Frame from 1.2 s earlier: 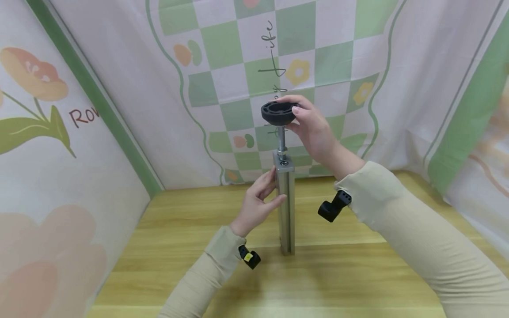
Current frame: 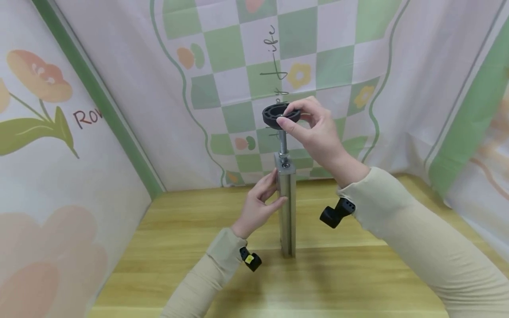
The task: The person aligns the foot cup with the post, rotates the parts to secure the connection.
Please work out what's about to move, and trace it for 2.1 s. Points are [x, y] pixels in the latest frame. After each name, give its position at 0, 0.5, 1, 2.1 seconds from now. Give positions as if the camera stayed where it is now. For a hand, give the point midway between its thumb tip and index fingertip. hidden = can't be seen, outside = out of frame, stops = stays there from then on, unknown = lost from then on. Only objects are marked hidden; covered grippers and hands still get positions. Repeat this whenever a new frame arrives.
right hand: [293, 119] [287, 118] [291, 108] [295, 108]

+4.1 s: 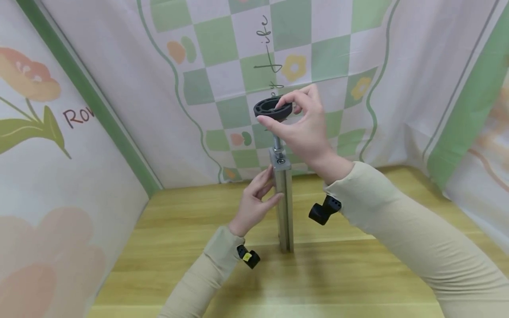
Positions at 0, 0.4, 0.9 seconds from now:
right hand: [278, 115] [282, 105] unknown

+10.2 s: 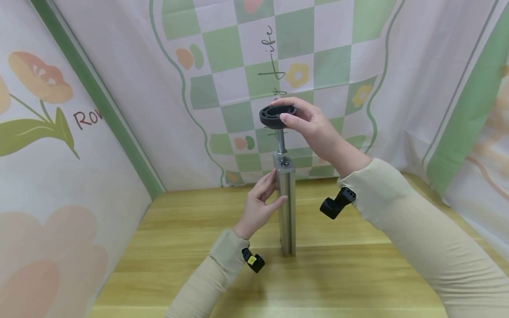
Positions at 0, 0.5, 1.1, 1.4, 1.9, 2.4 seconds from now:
right hand: [286, 111] [286, 113] [285, 115] [285, 115] [289, 109] [296, 97]

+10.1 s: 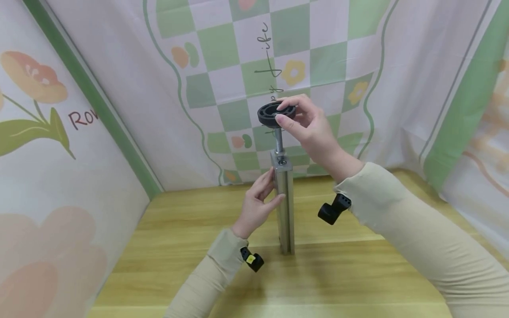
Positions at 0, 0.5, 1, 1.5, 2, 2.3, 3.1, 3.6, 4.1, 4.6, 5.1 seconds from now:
right hand: [289, 116] [284, 117] [280, 119] [281, 114] [289, 102] [284, 103] [285, 110] [283, 113] [283, 115] [282, 114] [293, 101]

